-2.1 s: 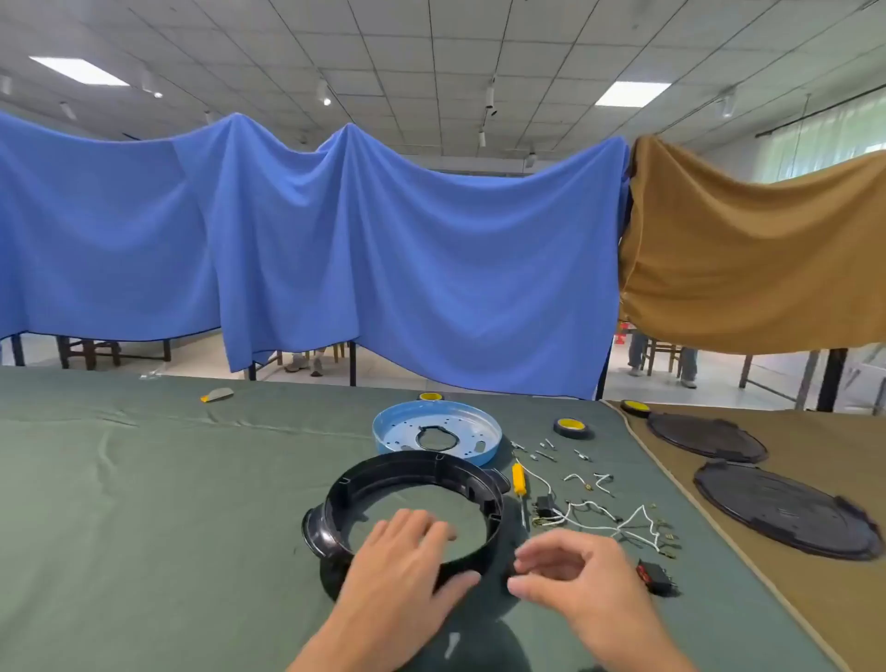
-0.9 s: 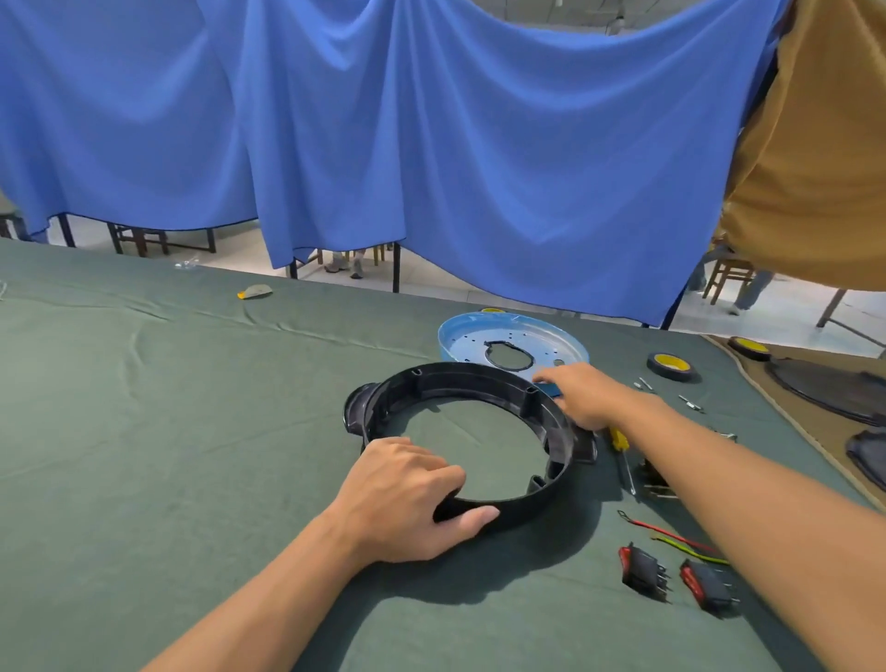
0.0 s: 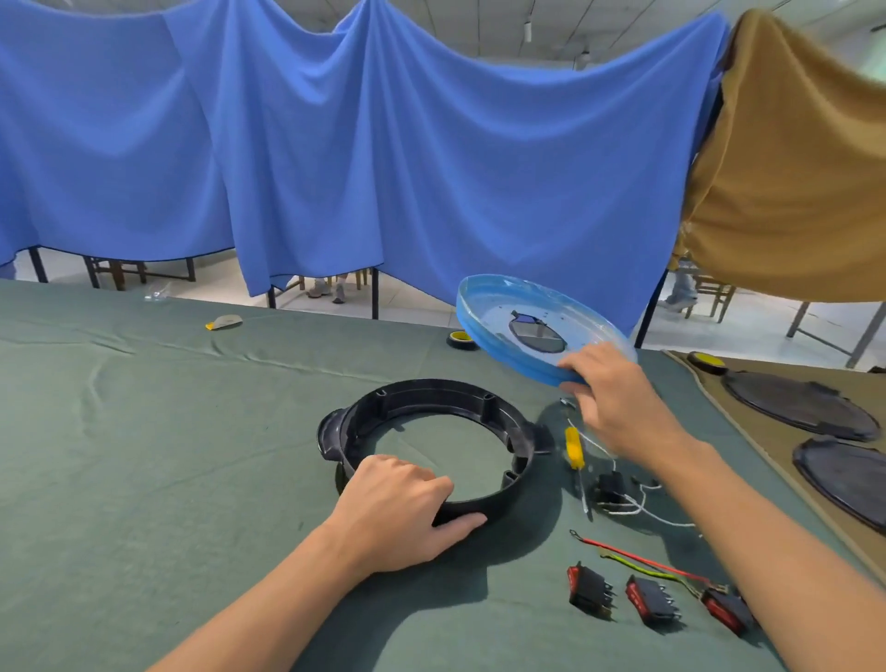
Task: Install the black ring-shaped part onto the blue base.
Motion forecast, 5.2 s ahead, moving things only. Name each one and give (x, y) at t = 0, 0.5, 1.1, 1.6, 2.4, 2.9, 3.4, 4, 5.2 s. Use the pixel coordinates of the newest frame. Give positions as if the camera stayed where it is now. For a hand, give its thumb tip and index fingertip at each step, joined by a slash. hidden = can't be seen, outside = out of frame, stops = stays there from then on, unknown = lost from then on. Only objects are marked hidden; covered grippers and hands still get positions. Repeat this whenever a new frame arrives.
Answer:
black plastic ring: (435, 446) (454, 415) (438, 426) (438, 426) (438, 426) (438, 426) (450, 415) (471, 382) (613, 447)
round blue base: (543, 331) (586, 322) (606, 398) (493, 546) (417, 660) (429, 639) stops
left hand: (475, 513)/(409, 513) (510, 468)/(466, 462) (486, 370)/(483, 384) (399, 422)/(400, 439) (335, 526)/(342, 508) (344, 437)/(352, 447) (381, 408)/(369, 417) (365, 353)/(367, 339) (423, 331)/(416, 376)
right hand: (569, 385)/(558, 371) (614, 390)/(614, 374) (702, 414)/(686, 384) (641, 482)/(593, 471) (531, 584)/(573, 616) (548, 450)/(547, 448) (523, 417)/(535, 407) (569, 381)/(560, 389) (749, 452)/(712, 450)

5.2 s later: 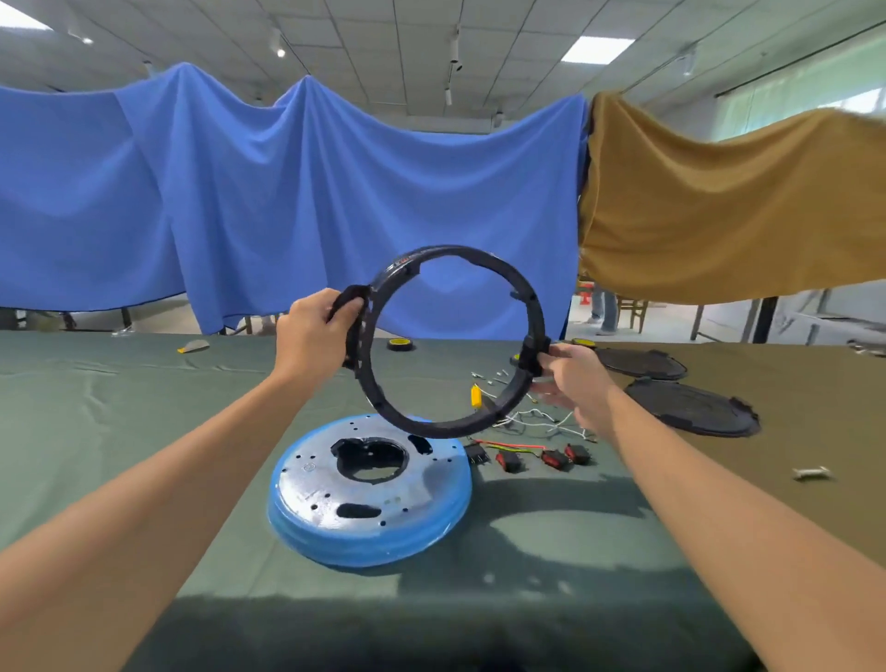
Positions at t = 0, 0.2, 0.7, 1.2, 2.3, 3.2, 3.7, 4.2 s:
black plastic ring: (448, 341) (451, 374) (378, 452) (359, 455) (385, 361) (384, 350) (383, 355) (382, 358)
left hand: (353, 298)/(351, 323) (357, 350)/(359, 364) (282, 416)/(282, 416) (270, 432)/(277, 432) (316, 390)/(317, 383) (330, 345)/(347, 361) (329, 339)/(342, 368) (330, 345)/(350, 365)
right hand: (543, 358)/(524, 359) (555, 371)/(542, 376) (507, 430)/(496, 429) (478, 435)/(468, 437) (467, 383)/(459, 386) (448, 357)/(446, 358) (436, 364)/(439, 363) (444, 360)/(443, 354)

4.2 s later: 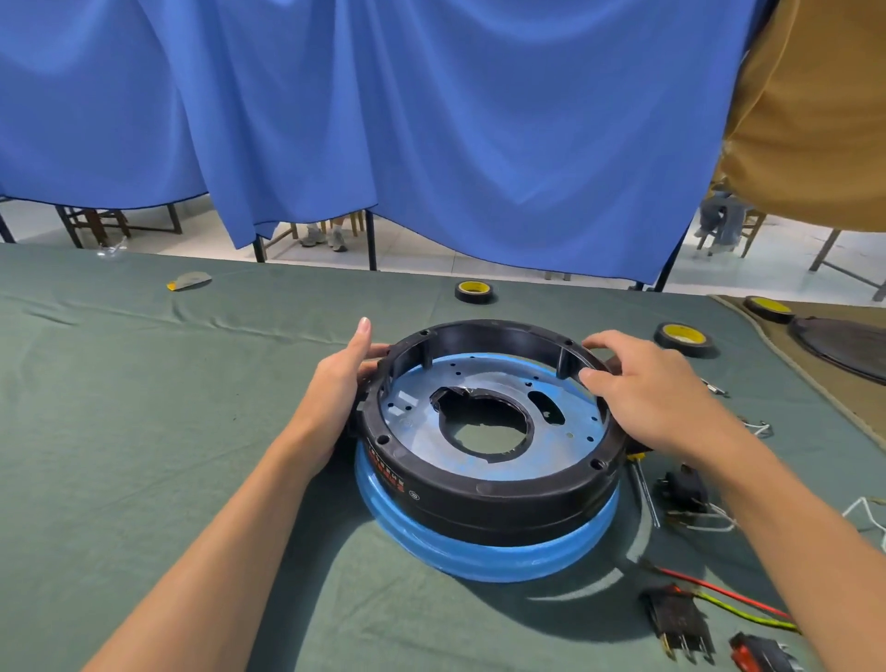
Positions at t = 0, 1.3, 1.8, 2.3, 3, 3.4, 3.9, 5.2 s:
left hand: (368, 320)/(403, 352) (401, 302)/(428, 336) (348, 298)/(408, 350) (357, 302)/(408, 349) (388, 326)/(402, 357) (397, 348)/(407, 369) (389, 350)/(389, 362) (405, 344)/(411, 353)
right hand: (580, 363)/(572, 345) (594, 372)/(569, 347) (570, 366)/(559, 374) (571, 365)/(555, 369) (572, 369)/(557, 379) (571, 366)/(558, 377) (563, 360)/(543, 373) (580, 365)/(567, 348)

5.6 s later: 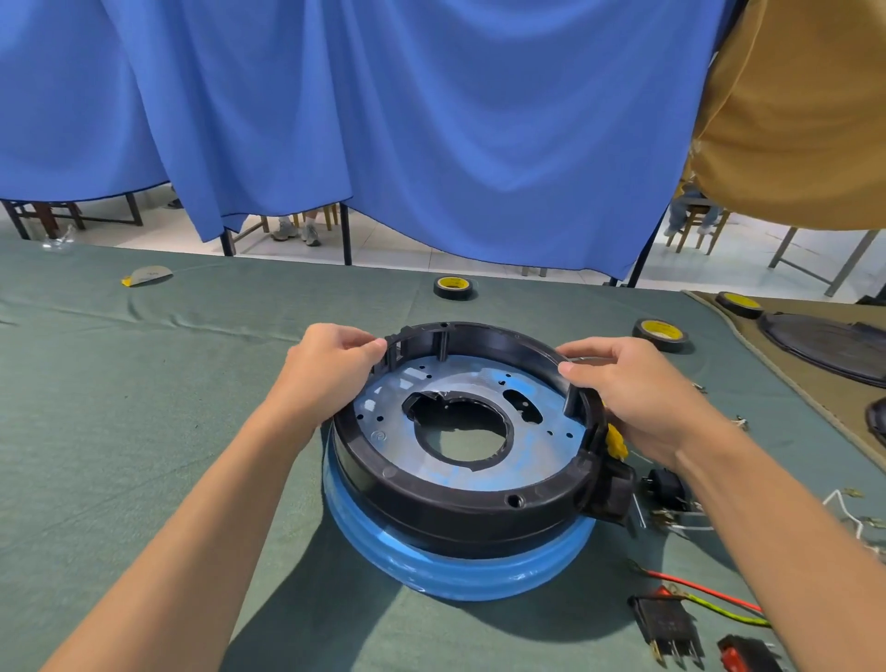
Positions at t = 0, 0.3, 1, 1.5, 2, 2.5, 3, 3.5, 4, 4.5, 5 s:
black plastic ring: (467, 435) (472, 438) (468, 430) (468, 430) (468, 430) (468, 430) (468, 430) (472, 432) (469, 433) (471, 434) (432, 428)
round blue base: (461, 460) (461, 460) (461, 460) (461, 460) (461, 460) (461, 460) (461, 460) (461, 460) (461, 460) (461, 460) (430, 466)
small metal fastener: hidden hidden (654, 394) (654, 394) (654, 394) (635, 385) (615, 375) (594, 365) (572, 372) hidden hidden
left hand: (380, 338)/(387, 343) (572, 385)/(545, 367) (617, 446)/(606, 369) (620, 446)/(601, 364) (633, 455)/(603, 371) (643, 459)/(602, 359) (647, 459)/(599, 353) (635, 443)/(557, 340) (630, 441)/(562, 345) (629, 444)/(555, 344) (583, 503)/(495, 381)
right hand: (558, 364)/(549, 354) (588, 346)/(575, 350) (690, 418)/(666, 404) (770, 407)/(753, 403) (709, 418)/(694, 414) (628, 380)/(615, 365) (622, 374)/(612, 370) (599, 362)/(600, 367) (584, 366)/(565, 368) (577, 373)/(577, 378) (553, 390)/(554, 393)

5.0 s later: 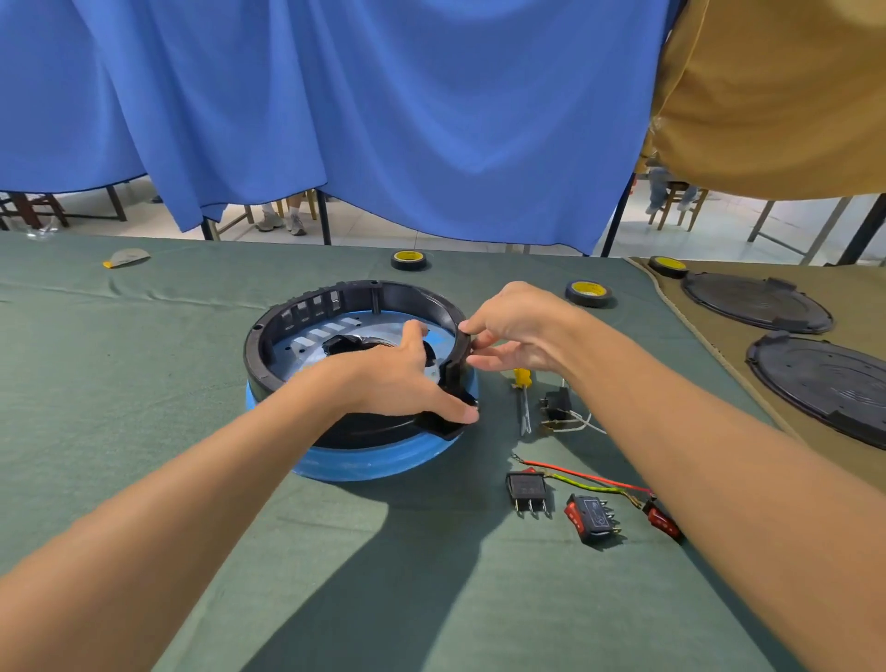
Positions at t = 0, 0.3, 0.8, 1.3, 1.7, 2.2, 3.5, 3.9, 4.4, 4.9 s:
black plastic ring: (360, 363) (334, 360) (333, 360) (328, 354) (329, 349) (363, 306) (349, 333) (340, 341) (343, 356) (389, 406)
round blue base: (357, 392) (339, 390) (341, 393) (339, 391) (341, 389) (379, 334) (376, 302) (358, 308) (376, 298) (393, 330)
left hand: (476, 413)/(421, 329) (443, 407)/(403, 326) (442, 317)/(391, 339) (438, 318)/(388, 325) (429, 299)/(401, 317) (415, 221)/(398, 195) (283, 255)/(290, 258) (266, 283)/(276, 286) (261, 308)/(253, 315) (316, 317)/(331, 386)
right hand: (462, 331)/(464, 333) (438, 349)/(442, 344) (437, 338)/(459, 350) (442, 345)/(453, 350) (432, 351)/(425, 345) (448, 275)/(436, 262) (302, 250)/(300, 229) (278, 262)/(277, 242) (269, 283)/(288, 279) (305, 376)/(295, 331)

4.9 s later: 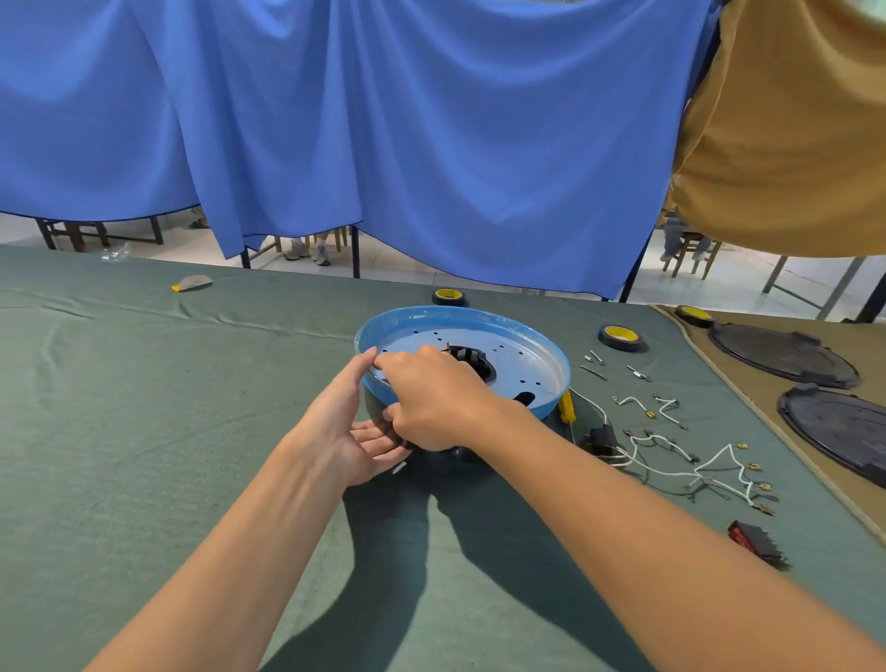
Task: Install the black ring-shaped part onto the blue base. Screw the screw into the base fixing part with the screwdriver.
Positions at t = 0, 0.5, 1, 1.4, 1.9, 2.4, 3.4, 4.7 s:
black plastic ring: (450, 432) (444, 419) (474, 414) (468, 406) (449, 395) (436, 381) (437, 417) (436, 424)
round blue base: (464, 363) (457, 354) (480, 354) (468, 349) (449, 339) (432, 329) (445, 361) (449, 367)
long silver screw: (592, 371) (592, 371) (592, 371) (590, 370) (586, 368) (555, 317) hidden hidden
left hand: (394, 347)/(396, 410) (412, 363)/(418, 392) (478, 371)/(484, 399) (451, 360)/(446, 391) (419, 360)/(401, 374) (388, 325)/(378, 355) (372, 343)/(381, 389) (361, 336)/(387, 389)
right hand: (382, 399)/(372, 359) (422, 409)/(412, 371) (507, 412)/(467, 345) (555, 347)/(533, 318) (599, 371)/(603, 370) (571, 317)/(566, 320) (397, 329)/(390, 335) (365, 351)/(373, 350)

